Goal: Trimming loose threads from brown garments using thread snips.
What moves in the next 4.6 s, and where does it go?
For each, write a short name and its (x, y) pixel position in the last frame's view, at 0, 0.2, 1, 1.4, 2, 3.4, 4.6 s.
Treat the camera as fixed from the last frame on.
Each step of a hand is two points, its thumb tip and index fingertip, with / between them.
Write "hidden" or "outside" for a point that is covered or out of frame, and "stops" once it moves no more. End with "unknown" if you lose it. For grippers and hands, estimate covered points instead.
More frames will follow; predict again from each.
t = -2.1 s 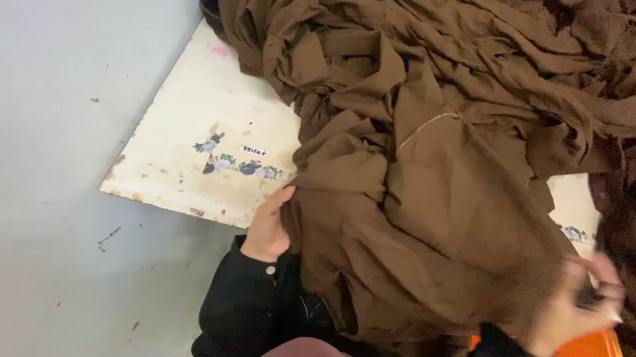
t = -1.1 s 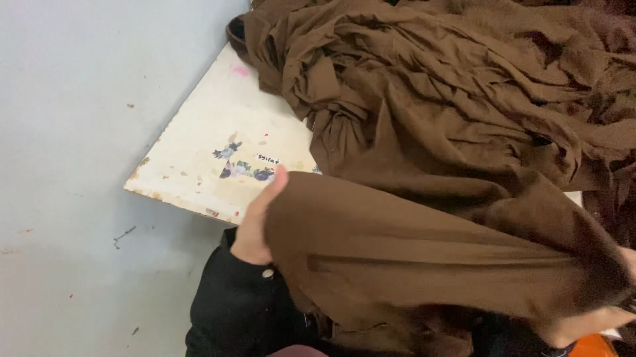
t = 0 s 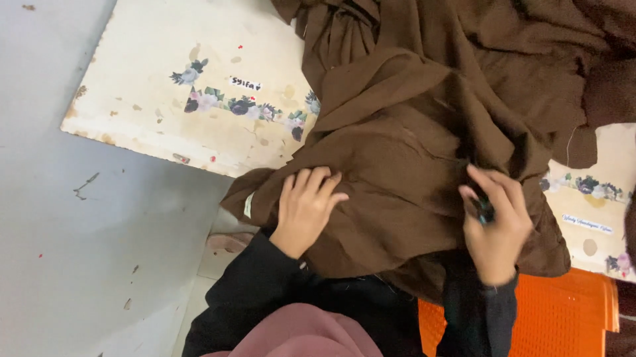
brown button-up shirt: (402, 174) (406, 170) (392, 178) (389, 180) (389, 177) (422, 187) (423, 196)
black and teal thread snips: (483, 207) (486, 191) (434, 169) (431, 170) (429, 169) (435, 253) (443, 275)
left hand: (350, 197)/(337, 175) (326, 198)/(326, 206) (313, 252)/(299, 235) (331, 211)/(344, 202) (287, 215)/(299, 229) (325, 191)/(351, 185) (316, 197)/(336, 175)
right hand: (471, 189)/(473, 172) (472, 174)/(475, 165) (411, 154)/(415, 156) (410, 155)/(415, 156) (412, 158)/(416, 160) (423, 224)/(408, 234) (412, 274)/(401, 241)

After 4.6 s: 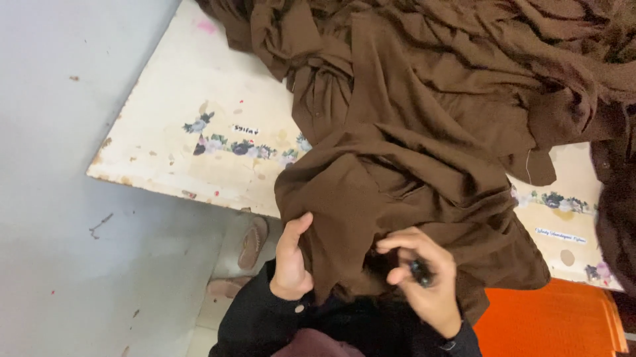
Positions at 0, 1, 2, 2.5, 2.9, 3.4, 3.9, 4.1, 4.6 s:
brown button-up shirt: (397, 208) (384, 203) (396, 205) (380, 200) (379, 213) (409, 185) (399, 220) (395, 223) (400, 229)
black and teal thread snips: (418, 272) (417, 222) (371, 312) (428, 262) (427, 168) outside (552, 230) (447, 220) (385, 214)
left hand: (309, 217)/(325, 198) (284, 207)/(280, 198) (306, 143)/(330, 103) (366, 243)/(359, 215) (315, 199)/(283, 161) (244, 110)/(251, 122) (304, 192)/(307, 177) (347, 197)/(357, 162) (334, 173)/(331, 164)
right hand: (390, 271)/(383, 247) (397, 200)/(395, 187) (367, 292)/(341, 277) (411, 230)/(401, 225) (408, 156)/(417, 141) outside (531, 201)/(530, 193) (418, 206)/(411, 201) (370, 215)/(371, 203)

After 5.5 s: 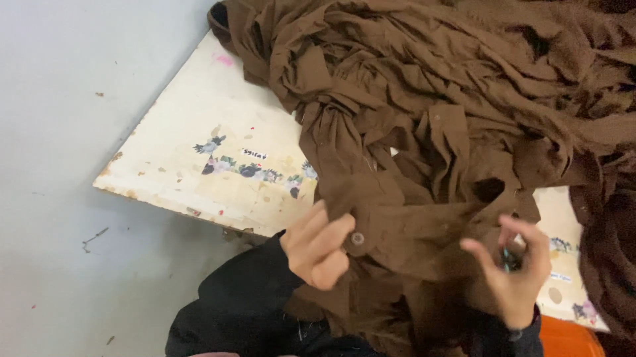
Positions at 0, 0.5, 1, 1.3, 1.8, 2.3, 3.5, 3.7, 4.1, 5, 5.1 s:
brown button-up shirt: (417, 243) (393, 232) (386, 234) (387, 226) (392, 225) (382, 231) (386, 246) (386, 245) (395, 246) (403, 245) (406, 246)
black and teal thread snips: (509, 259) (416, 279) (421, 261) (390, 265) (380, 263) (430, 280) (452, 268) (456, 268) (452, 269) (468, 275) (509, 278)
left hand: (347, 227)/(337, 250) (345, 262)/(338, 263) (343, 241)/(343, 246) (365, 233)/(355, 234) (366, 221)/(360, 226) (344, 242)/(333, 270) (332, 226)/(359, 250) (333, 228)/(372, 241) (382, 282)/(381, 242) (388, 260)/(387, 267) (377, 252)/(376, 258)
right hand: (462, 244)/(500, 219) (401, 242)/(406, 244) (390, 270)/(417, 241) (381, 241)/(375, 237) (381, 246)/(369, 234) (392, 289)/(415, 255) (427, 255)/(422, 267) (425, 261)/(424, 269) (422, 260)/(421, 276) (432, 258)/(424, 268) (472, 263)/(460, 277)

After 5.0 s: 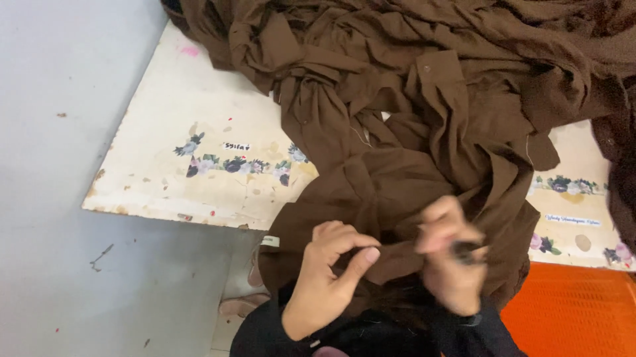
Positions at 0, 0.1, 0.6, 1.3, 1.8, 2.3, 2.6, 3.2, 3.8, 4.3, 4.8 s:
black and teal thread snips: (467, 252) (514, 251) (441, 244) (436, 252) (416, 249) (400, 264) (392, 254) (437, 245) (452, 248) (439, 249) (427, 258)
left hand: (377, 248)/(378, 254) (364, 240)/(367, 245) (370, 245)/(372, 244) (291, 237)/(297, 259) (352, 244)/(351, 257) (344, 251)/(345, 269) (344, 254)/(342, 271) (346, 233)/(350, 250) (383, 260)/(382, 241) (363, 252)/(360, 271) (348, 249)/(340, 280)
right hand: (425, 239)/(419, 250) (469, 239)/(459, 255) (406, 236)/(407, 257) (422, 226)/(409, 227) (415, 252)/(410, 224) (386, 269)/(389, 253) (381, 257)/(389, 254) (405, 242)/(410, 245) (418, 241)/(422, 254) (440, 222)/(423, 219) (414, 257)/(429, 234)

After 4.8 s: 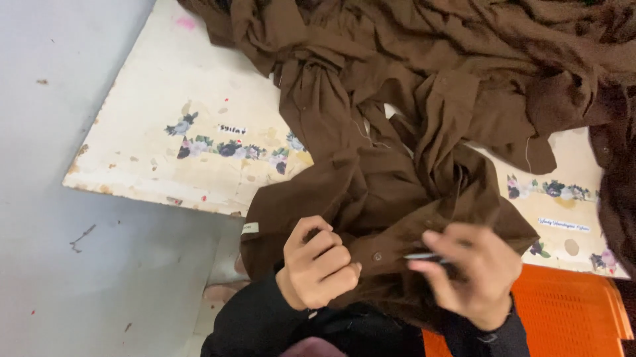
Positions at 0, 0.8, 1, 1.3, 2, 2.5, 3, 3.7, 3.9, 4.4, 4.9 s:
brown button-up shirt: (388, 233) (390, 227) (389, 227) (386, 233) (413, 177) (459, 102) (451, 97) (454, 98) (442, 107) (435, 103) (445, 104)
black and teal thread snips: (427, 257) (400, 260) (426, 262) (470, 231) (498, 137) (539, 63) (546, 44) (513, 70) (514, 58) (547, 62) (588, 72)
left hand: (350, 245)/(339, 276) (352, 239)/(334, 271) (352, 240)/(331, 273) (321, 232)/(341, 227) (379, 52)/(350, 62) (485, 7)/(440, 42) (443, 20)/(424, 58) (441, 28)/(430, 64) (457, 3)/(462, 12) outside (447, 27)/(435, 39)
right hand: (414, 256)/(432, 233) (384, 266)/(391, 249) (406, 269)/(411, 260) (435, 227)/(435, 223) (451, 137)/(460, 156) (479, 68)/(499, 69) (483, 92)/(547, 21) (488, 72)/(510, 50) (457, 72)/(477, 21) (490, 78)/(505, 67) (592, 21)/(587, 28)

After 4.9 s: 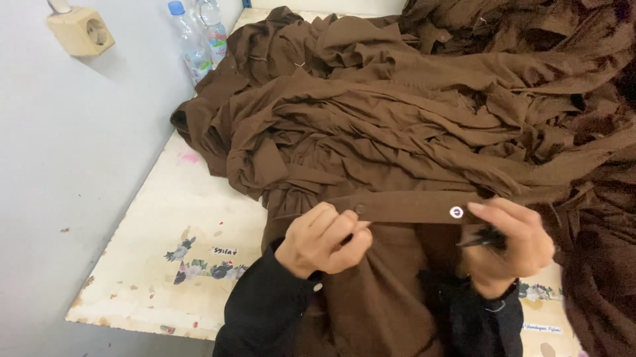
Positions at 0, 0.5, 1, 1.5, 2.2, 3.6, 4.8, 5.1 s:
brown button-up shirt: (383, 268) (375, 267) (372, 255) (385, 264) (378, 272) (375, 272) (378, 282) (379, 281)
black and teal thread snips: (484, 238) (505, 219) (513, 210) (537, 254) (433, 215) (470, 196) (427, 230) (428, 230)
left hand: (372, 219)/(362, 233) (334, 214)/(344, 220) (267, 179)/(295, 171) (357, 190)/(349, 175) (350, 195)/(352, 211) (344, 196)/(351, 221) (384, 226)/(389, 218) (389, 230)/(396, 222)
right hand: (478, 201)/(475, 207) (501, 202)/(491, 204) (495, 175)/(496, 174) (522, 215)/(507, 226) (413, 225)/(430, 184) (429, 197)/(433, 191) (408, 224)/(419, 212) (409, 224)/(418, 215)

